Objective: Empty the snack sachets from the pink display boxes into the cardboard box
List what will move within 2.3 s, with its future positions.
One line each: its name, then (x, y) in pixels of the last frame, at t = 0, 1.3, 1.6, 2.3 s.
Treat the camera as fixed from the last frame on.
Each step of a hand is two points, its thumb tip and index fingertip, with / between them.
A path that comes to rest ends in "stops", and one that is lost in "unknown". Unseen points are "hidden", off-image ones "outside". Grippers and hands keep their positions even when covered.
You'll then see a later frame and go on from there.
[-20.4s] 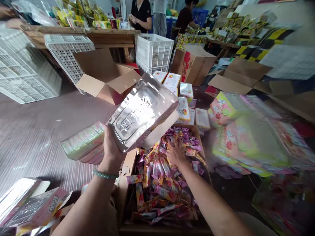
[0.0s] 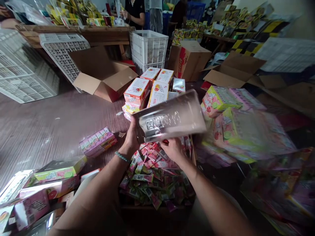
red and pink display box: (170, 118) hidden hidden outside
green snack sachets: (155, 186) (155, 186) (146, 178) (151, 171)
red and pink snack sachets: (157, 156) (158, 139) (165, 140) (165, 140)
right hand: (162, 141)/(159, 142) (160, 144)/(162, 131) (148, 167)/(154, 155) (155, 164)/(157, 159)

